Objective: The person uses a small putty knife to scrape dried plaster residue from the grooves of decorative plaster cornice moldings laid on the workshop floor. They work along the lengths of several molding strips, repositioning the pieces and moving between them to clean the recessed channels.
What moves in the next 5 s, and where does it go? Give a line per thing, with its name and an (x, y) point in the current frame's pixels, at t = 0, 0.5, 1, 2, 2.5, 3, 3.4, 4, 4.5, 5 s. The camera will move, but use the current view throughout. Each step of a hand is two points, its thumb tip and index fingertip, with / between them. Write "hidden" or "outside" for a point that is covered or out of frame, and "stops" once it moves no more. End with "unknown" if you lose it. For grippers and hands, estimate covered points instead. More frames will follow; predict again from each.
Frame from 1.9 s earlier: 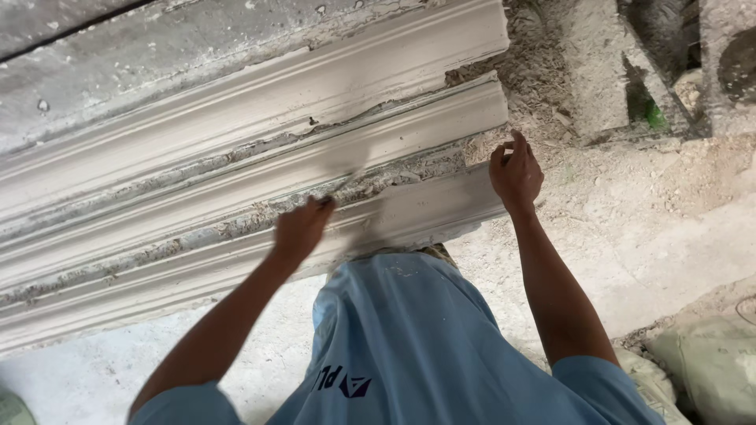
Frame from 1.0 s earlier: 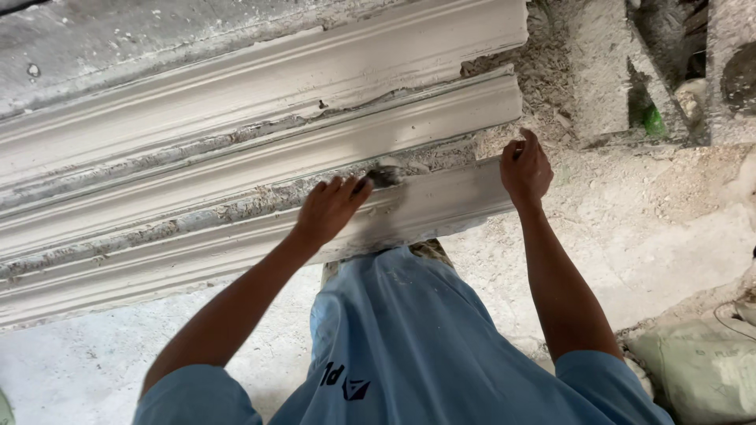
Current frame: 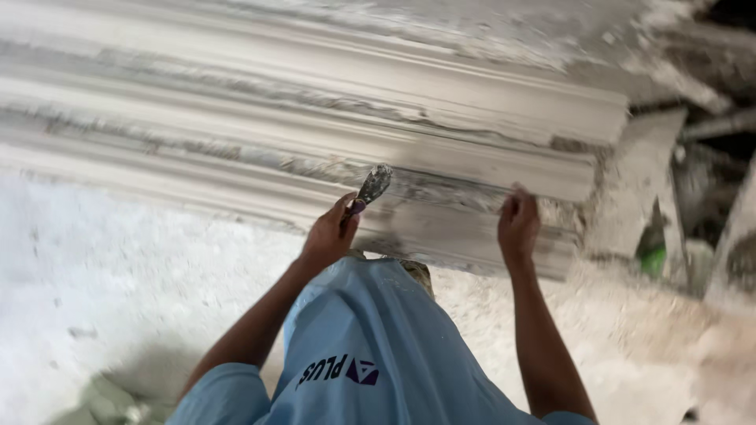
small putty knife with purple handle: (364, 196) (215, 204) (50, 211) outside outside outside outside outside outside (6, 50)
left hand: (359, 213)/(354, 189) (225, 225)/(216, 216) (56, 216)/(62, 214) outside outside outside outside outside outside (9, 57)/(18, 56)
right hand: (509, 194)/(511, 186) (253, 196)/(250, 187) (74, 232)/(53, 198) outside outside outside outside (5, 105)/(21, 91) (16, 109)/(29, 94) outside/(13, 87)

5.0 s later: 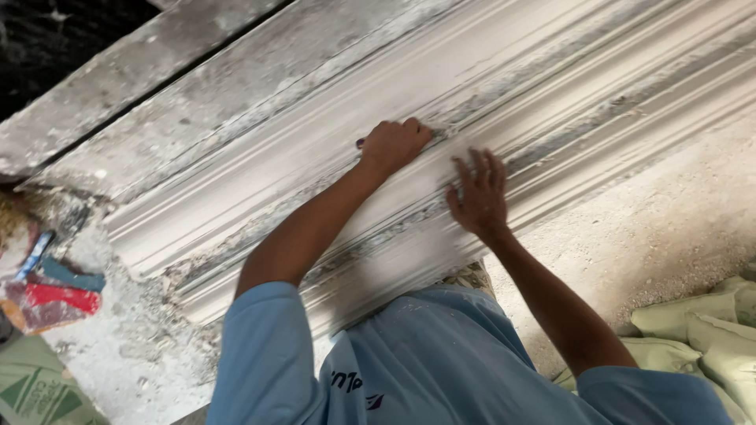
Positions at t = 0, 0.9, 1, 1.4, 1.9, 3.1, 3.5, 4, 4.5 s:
small putty knife with purple handle: (406, 138) (503, 70) (539, 46) outside outside outside outside outside outside
left hand: (419, 140)/(420, 135) (514, 71)/(517, 59) (548, 52)/(547, 43) (637, 0)/outside outside outside outside outside outside
right hand: (450, 184)/(459, 158) (636, 85)/(652, 61) (637, 87)/(653, 62) (653, 82)/(671, 50) outside outside outside outside outside

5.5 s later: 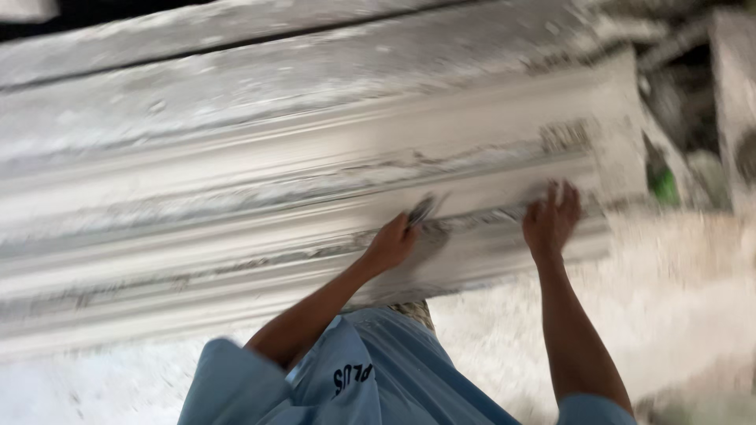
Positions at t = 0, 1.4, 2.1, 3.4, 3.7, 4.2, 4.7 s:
small putty knife with purple handle: (412, 221) outside outside outside (49, 301) (35, 293) (168, 273)
left hand: (418, 227)/(407, 229) outside outside outside (38, 316)/(51, 305) (32, 310)/(45, 290) (156, 286)/(168, 280)
right hand: (536, 196)/(550, 173) outside outside (77, 310)/(118, 289) (58, 315)/(97, 287) (183, 307)/(238, 292) (188, 316)/(236, 296)

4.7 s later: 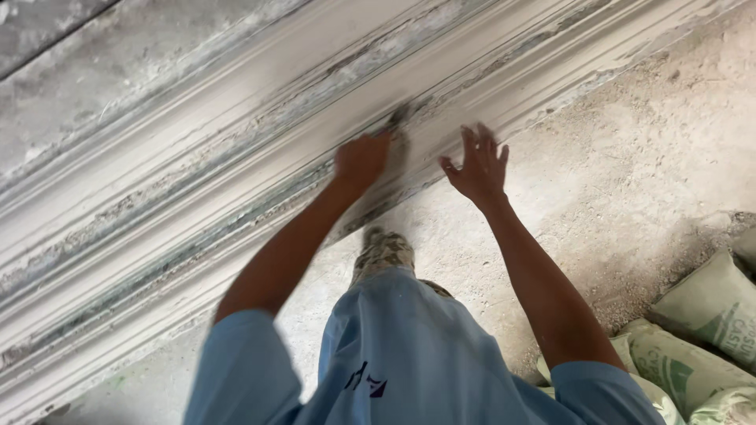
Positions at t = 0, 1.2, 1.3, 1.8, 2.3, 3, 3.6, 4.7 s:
small putty knife with purple handle: (389, 128) (504, 76) (545, 51) (445, 95) (485, 76) (588, 19) outside (501, 174)
left hand: (383, 143)/(385, 141) (501, 98)/(500, 90) (541, 75)/(539, 63) (451, 111)/(449, 103) (480, 97)/(483, 86) (581, 41)/(583, 29) outside (498, 176)/(505, 169)
right hand: (433, 153)/(473, 114) (539, 97)/(586, 59) (550, 99)/(583, 60) (632, 28)/outside (642, 35)/outside outside outside (525, 136)/(507, 133)

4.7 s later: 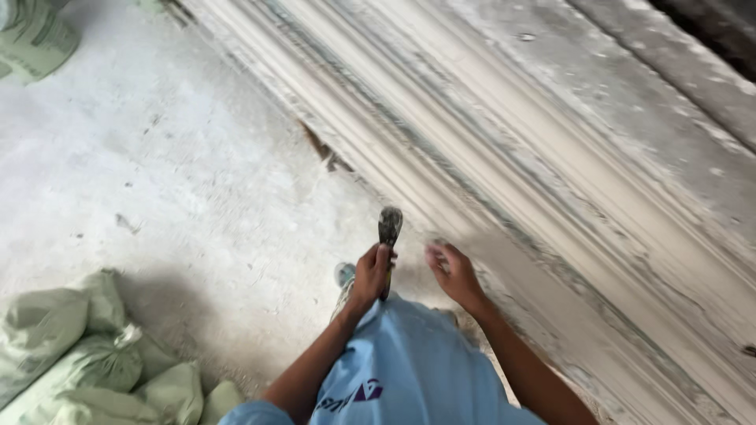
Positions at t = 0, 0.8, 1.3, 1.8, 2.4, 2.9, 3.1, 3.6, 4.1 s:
small putty knife with purple handle: (387, 244) (245, 81) outside outside outside outside outside outside outside
left hand: (385, 239)/(394, 250) (215, 73)/(205, 57) outside outside outside outside outside outside outside
right hand: (426, 256)/(426, 243) (254, 99)/(248, 78) outside outside outside outside outside outside outside

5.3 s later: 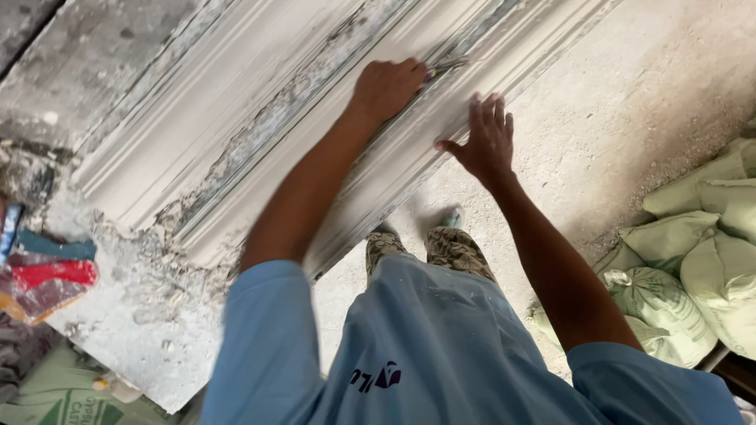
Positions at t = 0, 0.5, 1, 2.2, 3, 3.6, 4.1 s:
small putty knife with purple handle: (425, 73) (487, 2) outside outside outside outside outside
left hand: (421, 85)/(421, 71) (477, 18)/(479, 2) outside outside outside outside outside
right hand: (438, 147)/(482, 96) (459, 145)/(465, 107) outside outside outside outside outside

